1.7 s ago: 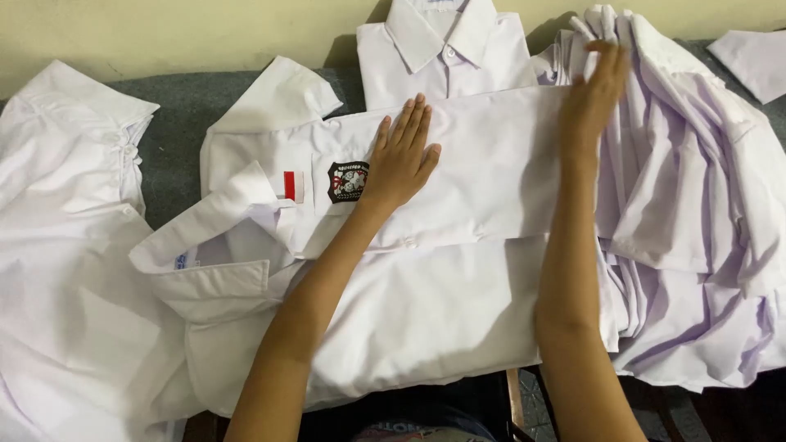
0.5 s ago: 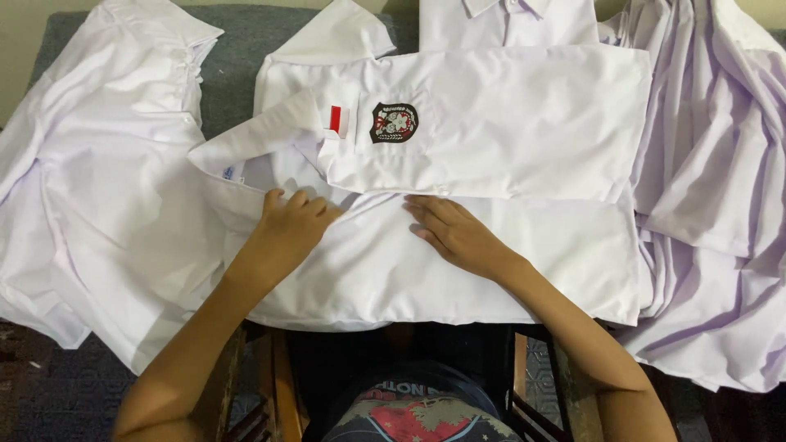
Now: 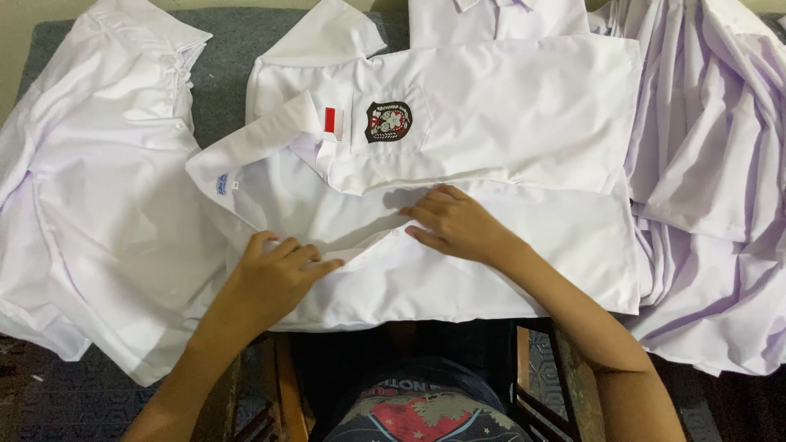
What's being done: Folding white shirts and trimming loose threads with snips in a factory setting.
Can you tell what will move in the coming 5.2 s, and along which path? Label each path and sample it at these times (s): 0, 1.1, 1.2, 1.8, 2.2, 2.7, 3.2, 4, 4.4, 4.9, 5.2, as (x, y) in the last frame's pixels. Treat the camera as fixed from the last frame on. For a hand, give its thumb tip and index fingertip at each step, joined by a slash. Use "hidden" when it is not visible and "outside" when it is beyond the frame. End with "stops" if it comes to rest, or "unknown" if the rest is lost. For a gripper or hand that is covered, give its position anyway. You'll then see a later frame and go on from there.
left hand: (315, 268)/(328, 267) (259, 218)/(272, 213) (266, 188)/(274, 154) (170, 163)/(201, 157) (194, 178)/(200, 164) (188, 150)/(167, 148) (150, 156)/(170, 149) (175, 172)/(197, 155) (239, 206)/(239, 225) (230, 162)/(245, 201) (228, 170)/(251, 192)
right hand: (407, 229)/(405, 213) (637, 245)/(604, 231) (607, 200)/(606, 194) (606, 177)/(617, 179) (605, 175)/(616, 179) (602, 174)/(619, 178) (601, 175)/(616, 178) (608, 176)/(628, 157) (545, 232)/(544, 227) (605, 235)/(586, 218) (582, 222)/(565, 206)

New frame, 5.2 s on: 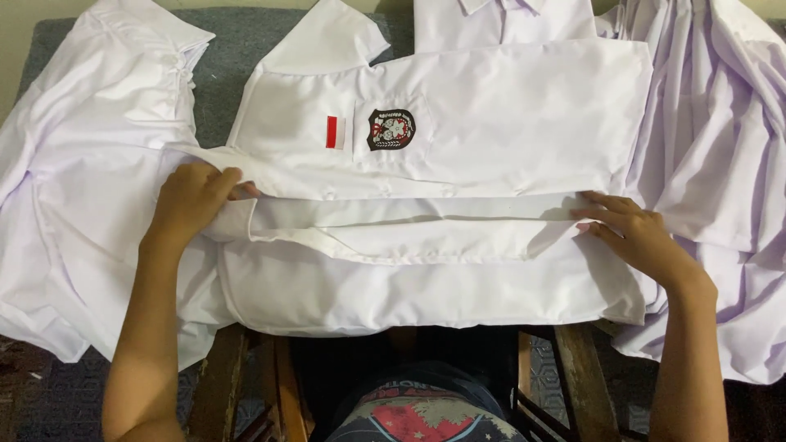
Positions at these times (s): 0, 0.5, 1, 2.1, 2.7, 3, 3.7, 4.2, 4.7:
black and pink thread snips: hidden hidden (641, 197) (641, 197) (641, 197) (644, 195) (651, 191) (551, 150) (407, 176)
left hand: (234, 176)/(257, 197) (188, 121)/(196, 145) (225, 195)/(250, 158) (250, 164)/(258, 139) (289, 208)/(301, 183) (292, 200)/(290, 196) (574, 310)/(583, 291) (478, 202)/(483, 157) (373, 207)/(378, 177)
right hand: (590, 231)/(573, 214) (603, 183)/(609, 184) (549, 198)/(551, 190) (536, 188)/(542, 168) (565, 205)/(558, 192) (639, 208)/(639, 193) (644, 212)/(657, 210) (541, 181)/(551, 146) (403, 186)/(405, 163)

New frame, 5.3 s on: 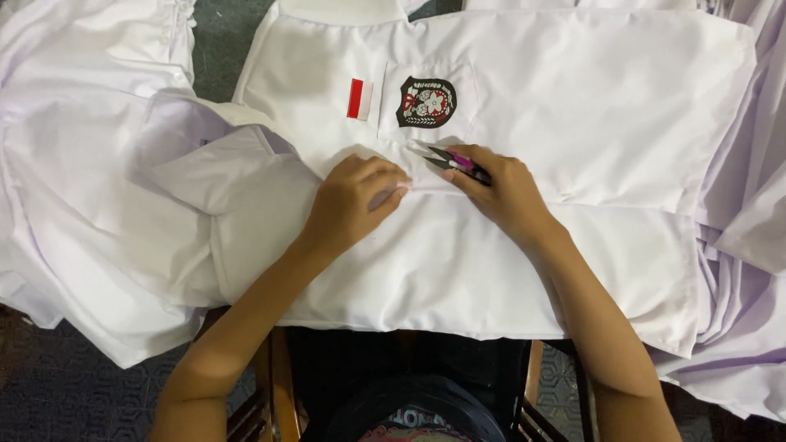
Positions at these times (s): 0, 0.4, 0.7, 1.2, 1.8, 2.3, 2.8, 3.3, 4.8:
black and pink thread snips: (452, 162) (464, 163) (460, 175) (448, 185) (440, 186) (444, 184) (441, 184) (455, 171) (446, 180)
left hand: (404, 193)/(406, 184) (413, 191)/(414, 182) (415, 174)/(410, 175) (411, 182)/(407, 176) (410, 178)/(404, 172) (412, 178)/(405, 170) (413, 178)/(405, 169) (412, 171)/(404, 171) (399, 173)/(392, 172)
right hand: (444, 174)/(446, 151) (445, 177)/(454, 153) (448, 189)/(449, 168) (444, 197)/(444, 177) (435, 193)/(436, 179) (439, 191)/(441, 176) (433, 190)/(437, 178) (449, 175)/(454, 161) (435, 188)/(442, 170)

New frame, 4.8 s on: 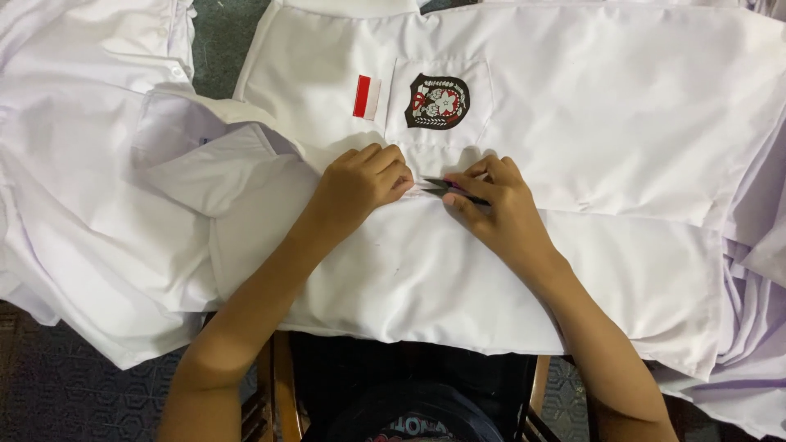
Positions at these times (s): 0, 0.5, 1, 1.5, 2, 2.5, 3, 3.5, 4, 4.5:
black and pink thread snips: (454, 189) (441, 198) (442, 197) (458, 180) (449, 185) (484, 158) (500, 146) (497, 149) (506, 141) (545, 131)
left hand: (405, 178)/(398, 177) (402, 176)/(398, 171) (403, 176)/(397, 171) (406, 189)/(405, 181) (400, 174)/(393, 178) (425, 225)/(413, 223) (412, 194)/(424, 178) (413, 190)/(407, 187) (438, 253)/(425, 253) (439, 276)/(448, 219)
right hand: (443, 196)/(451, 177) (431, 203)/(435, 185) (433, 199)/(436, 185) (447, 181)/(453, 168) (437, 189)/(443, 168) (473, 159)/(478, 143) (493, 144)/(493, 138) (486, 147)/(490, 141) (499, 140)/(501, 132) (541, 131)/(540, 113)

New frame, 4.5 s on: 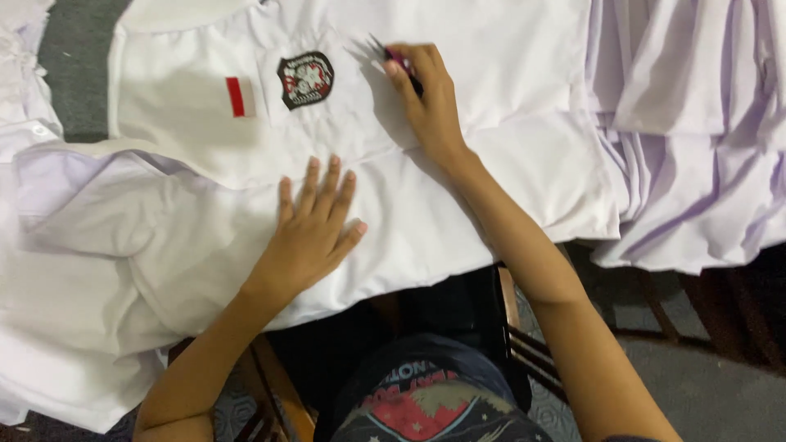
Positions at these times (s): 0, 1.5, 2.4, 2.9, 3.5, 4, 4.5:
black and pink thread snips: (397, 64) (463, 205) (661, 183) (549, 160) hidden hidden hidden
left hand: (364, 228)/(352, 175) (268, 264)/(236, 221) (514, 199)/(536, 167) (472, 169)/(464, 138) (504, 333)/(484, 337) (235, 259)/(201, 225) (146, 286)/(148, 254)
right hand: (391, 65)/(387, 50) (446, 208)/(454, 197) (647, 193)/(685, 174) (542, 167)/(561, 148) (426, 239)/(404, 221) (331, 242)/(313, 206) (448, 185)/(432, 163)

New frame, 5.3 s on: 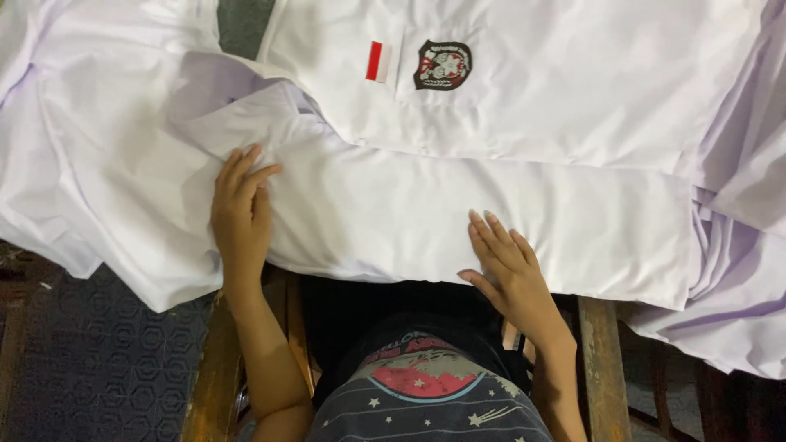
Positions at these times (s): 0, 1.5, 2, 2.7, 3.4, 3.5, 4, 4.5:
left hand: (259, 183)/(280, 169) (251, 176)/(273, 167) (251, 176)/(274, 172) (249, 176)/(261, 167) (232, 168)/(241, 144) (249, 171)/(245, 146) (261, 175)/(255, 154) (261, 171)/(259, 159)
right hand: (459, 276)/(466, 225) (379, 236)/(374, 188) (426, 290)/(397, 220) (318, 235)/(318, 186) (288, 295)/(257, 250) (293, 335)/(285, 343) (379, 332)/(374, 335) (341, 372)/(339, 366)

